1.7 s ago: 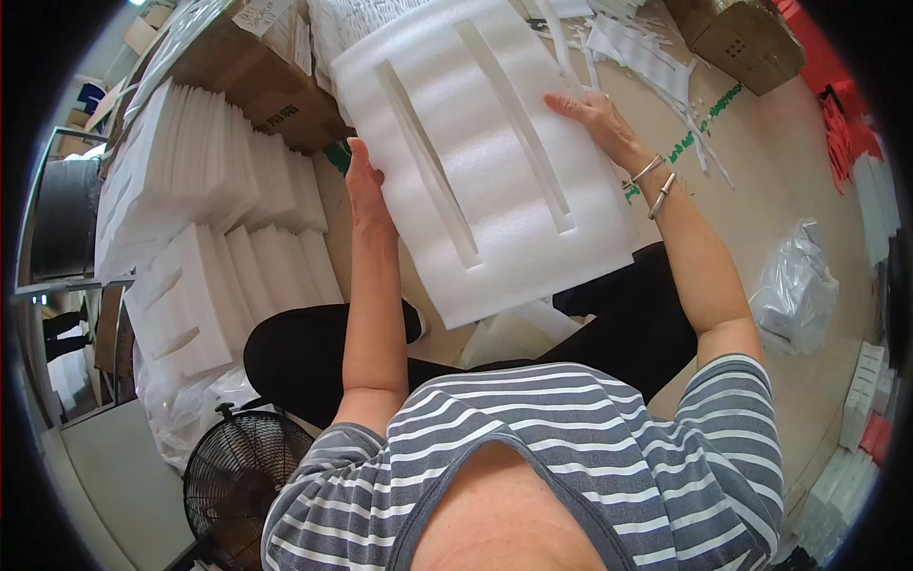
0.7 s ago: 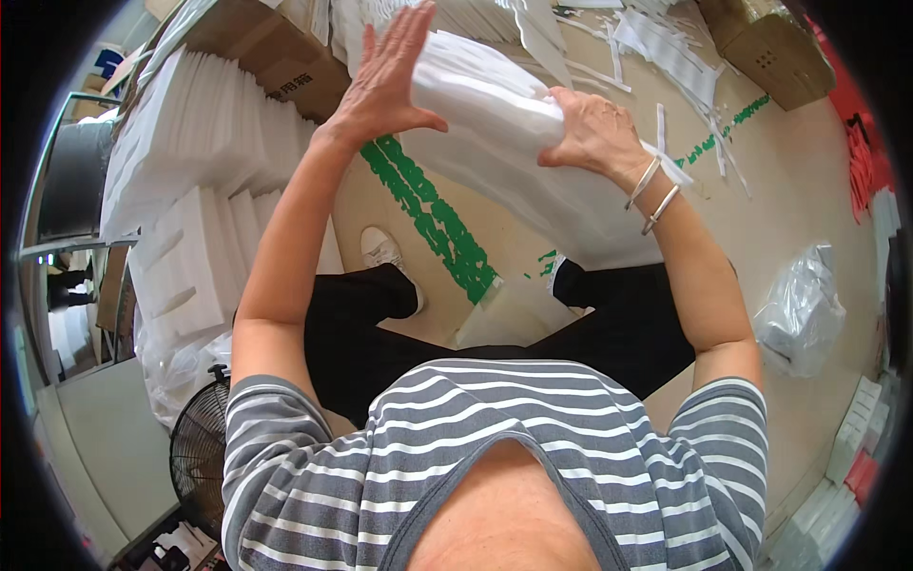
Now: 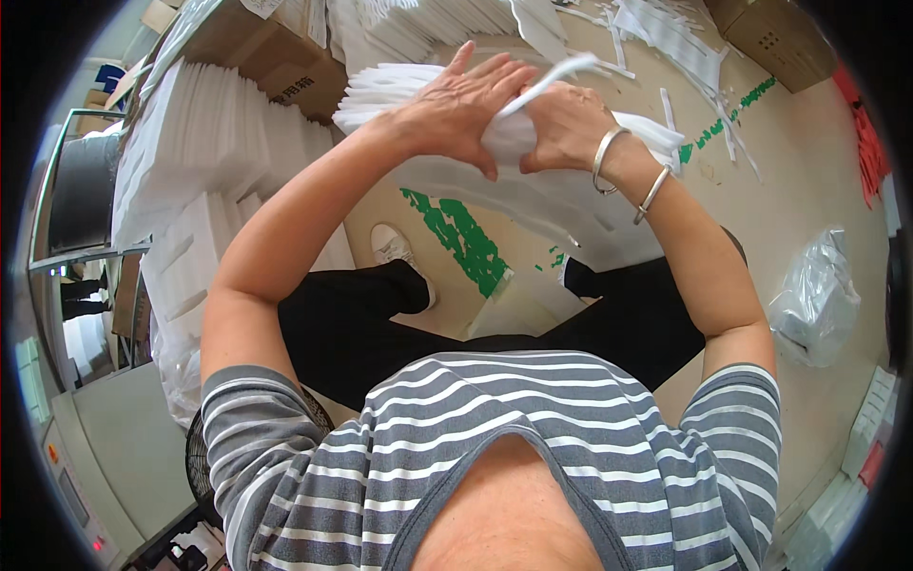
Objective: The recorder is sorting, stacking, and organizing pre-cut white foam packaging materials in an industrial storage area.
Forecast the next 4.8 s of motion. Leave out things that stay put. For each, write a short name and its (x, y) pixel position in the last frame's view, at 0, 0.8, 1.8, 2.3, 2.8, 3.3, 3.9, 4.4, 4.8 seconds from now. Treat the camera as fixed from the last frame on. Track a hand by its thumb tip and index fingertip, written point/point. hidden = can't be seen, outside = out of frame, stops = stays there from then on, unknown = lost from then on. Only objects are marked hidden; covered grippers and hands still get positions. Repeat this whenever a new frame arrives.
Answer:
stack of slotted white foam sheets: (499, 160) (497, 110) (521, 126) (515, 135) (507, 151) (505, 151) (433, 108) (490, 129) (473, 135)
bundle of white foam strips: hidden hidden hidden hidden hidden (518, 145) (657, 43) outside (198, 4)
thin white foam strip: (546, 83) (578, 115) hidden hidden hidden hidden hidden hidden hidden
left hand: (485, 156)/(530, 70) (454, 100)/(452, 105) (448, 126)/(451, 100) (441, 144)/(464, 107) (425, 149)/(466, 107) (422, 140)/(446, 114) (407, 136)/(399, 126) (484, 152)/(453, 134) (474, 155)/(455, 144)
right hand: (539, 160)/(530, 103) (554, 28)/(537, 41) (495, 111)/(524, 93) (487, 120)/(495, 104) (487, 135)/(484, 119) (512, 107)/(504, 109) (655, 34)/(609, 22) outside (151, 46)/(135, 31)

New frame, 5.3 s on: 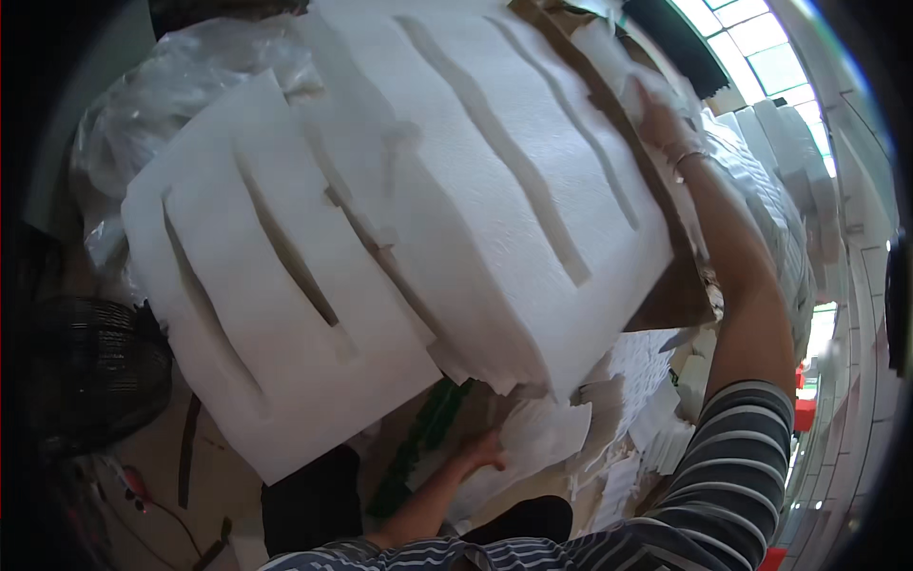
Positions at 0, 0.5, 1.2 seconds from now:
stack of slotted white foam sheets: (528, 443) (560, 468) (572, 483)
bundle of white foam strips: (628, 71) (636, 122) hidden
left hand: (502, 468)/(500, 435) (528, 488)/(524, 458) (531, 506)/(535, 479)
right hand: (629, 119)/(631, 78) (599, 89)/(589, 65) (765, 296)/(763, 281)

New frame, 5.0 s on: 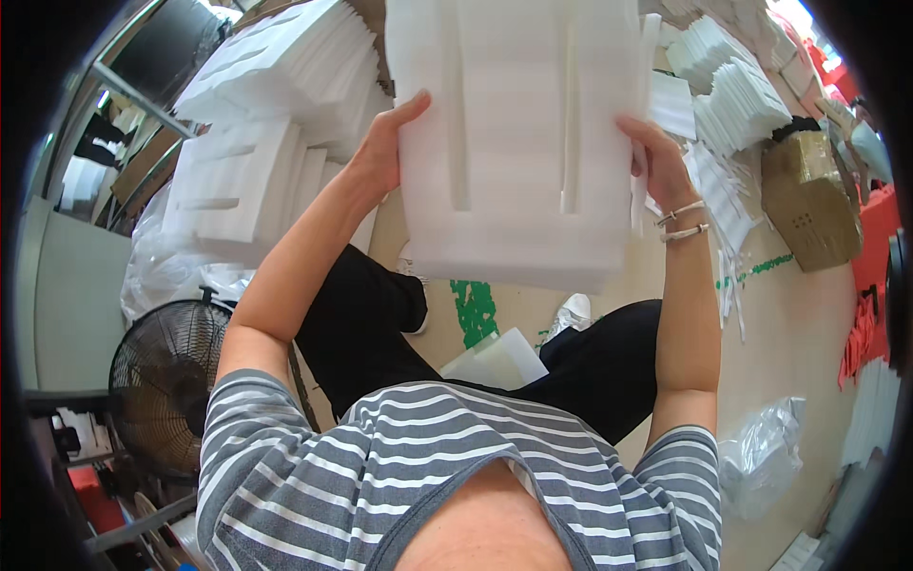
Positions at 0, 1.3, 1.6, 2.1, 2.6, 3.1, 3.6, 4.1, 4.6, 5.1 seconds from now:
stack of slotted white foam sheets: (514, 128) (198, 164) (223, 162) stops
thin white foam strip: (645, 100) (662, 173) (666, 177) (634, 145) hidden hidden hidden hidden hidden hidden
left hand: (440, 98)/(454, 105) (158, 203)/(167, 212) (167, 242)/(179, 252) (200, 241)/(213, 229) (186, 292)/(186, 281) (354, 212)/(351, 172) (412, 235)/(416, 194) (413, 203)/(422, 178) stops
right hand: (624, 126)/(609, 127) (658, 118)/(640, 121) (666, 121)/(651, 122) (618, 98)/(613, 107) unknown

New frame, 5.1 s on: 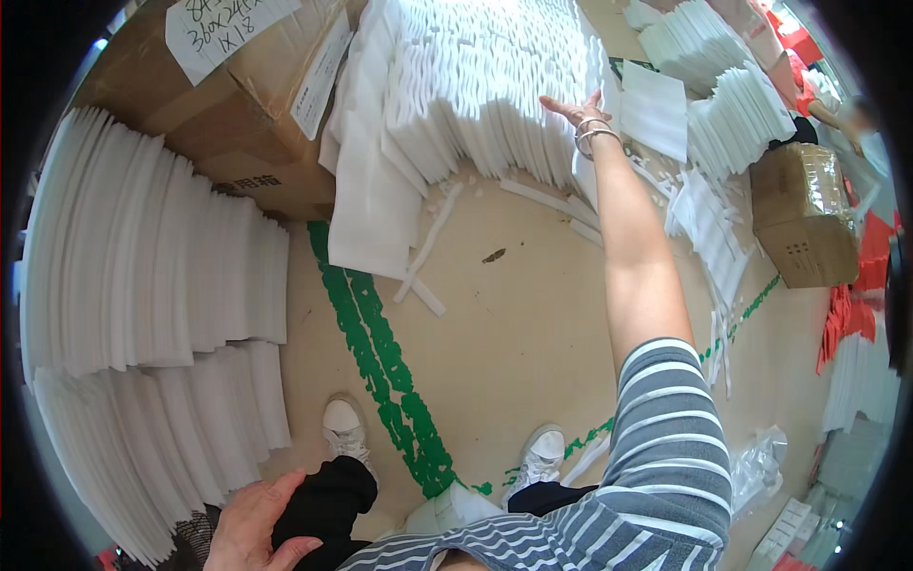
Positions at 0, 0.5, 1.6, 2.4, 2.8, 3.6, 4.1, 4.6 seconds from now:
batch of pre-cut white foam sheets: (592, 93) (578, 98) (586, 134) (605, 138) (599, 141) (604, 170) (623, 279) (642, 281)
bunch of plain white foam offcut sheets: hidden hidden hidden hidden hidden (586, 47) (620, 133) (641, 156)
left hand: (307, 535)/(300, 471) (300, 538)/(291, 470) (299, 533)/(291, 469) (298, 537)/(287, 475) (299, 542)/(289, 480) (344, 545)/(334, 490) (558, 204)/(542, 178) (595, 275)/(583, 264)
right hand: (539, 97)/(606, 95) (555, 124)/(607, 103) (567, 140)/(602, 114) (604, 127)/(614, 104) (577, 143)/(605, 121) (611, 172)/(621, 157) (628, 302)/(646, 246) (642, 291)/(672, 245)

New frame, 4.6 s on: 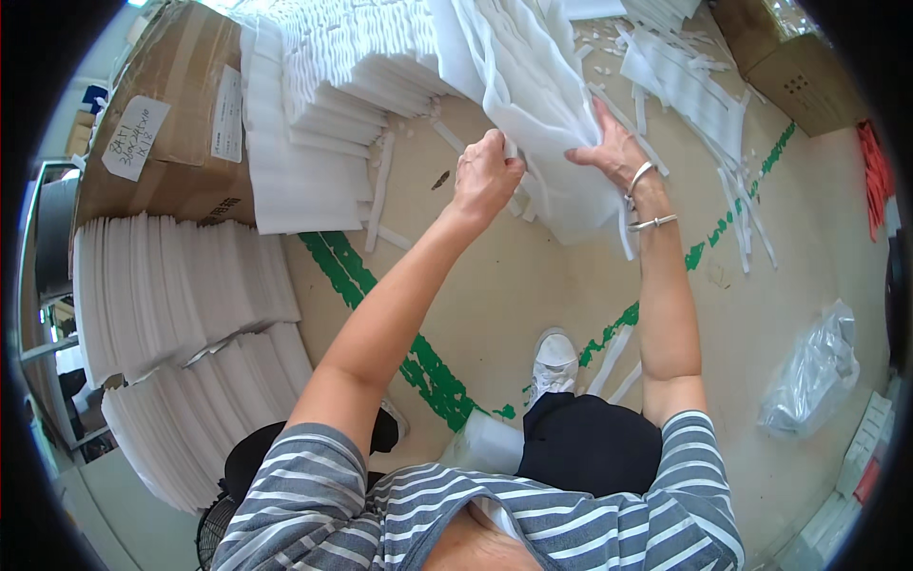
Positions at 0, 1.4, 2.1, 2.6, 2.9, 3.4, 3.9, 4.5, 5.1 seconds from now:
batch of pre-cut white foam sheets: (564, 143) (590, 186) (686, 308) (693, 294) (694, 322) (703, 333) (694, 323) (690, 316) (695, 342)
bunch of plain white foam offcut sheets: (499, 29) (521, 19) (572, 131) (569, 138) (581, 134) (610, 143) (587, 138) (585, 148) (589, 152)
left hand: (510, 157)/(499, 152) (533, 201)/(526, 142) (611, 173)/(658, 156) (596, 190)/(658, 164) (610, 189)/(667, 165) (629, 185)/(662, 175) (603, 184)/(654, 145) (675, 232)/(661, 204) (690, 249)/(689, 244)
right hand: (575, 155)/(601, 99) (605, 169)/(617, 130) (721, 357)/(739, 307) (709, 342)/(740, 296) (722, 311)/(726, 283) (744, 310)/(741, 299) (694, 344)/(740, 282) (674, 321)/(736, 272) (733, 295)/(739, 282)

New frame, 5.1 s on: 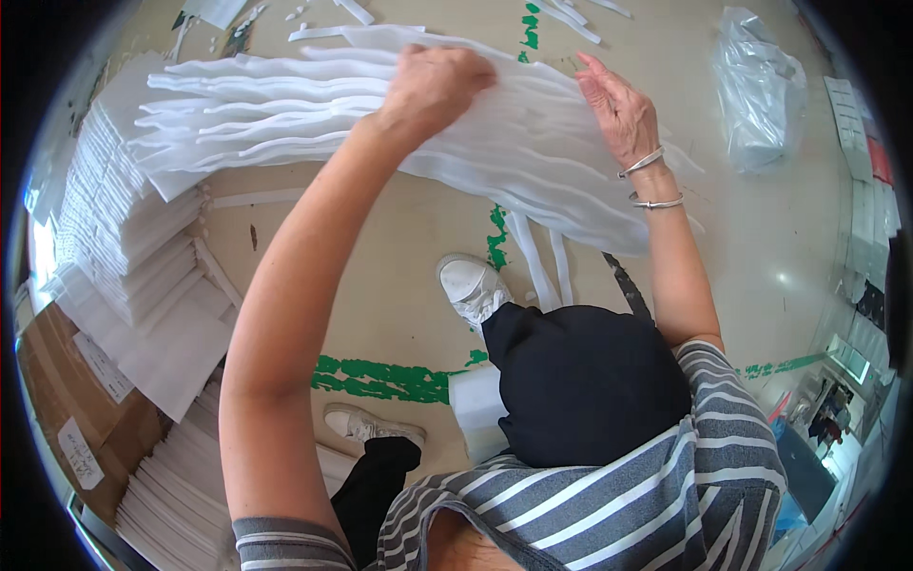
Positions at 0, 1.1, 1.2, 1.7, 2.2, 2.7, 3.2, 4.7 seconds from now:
batch of pre-cut white foam sheets: (585, 164) (501, 134) (504, 125) (553, 143) (599, 126) (590, 116) (591, 120) (382, 154)
bunch of plain white foam offcut sheets: (292, 111) (235, 112) (241, 106) (274, 112) (232, 171) (220, 283) (206, 290) (181, 369)
left hand: (486, 79)/(485, 74) (345, 102)/(338, 53) (340, 105)/(336, 54) (282, 106)/(270, 82) (302, 161)/(321, 136) (229, 333)/(230, 324) (183, 346)/(196, 326) (284, 277)/(220, 219)
right hand: (585, 80)/(584, 60) (548, 165)/(544, 79) (556, 168)/(560, 74) (607, 166)/(625, 109) (627, 126)/(659, 92) (622, 120)/(658, 86) (618, 120)/(655, 81) (496, 141)/(492, 115)

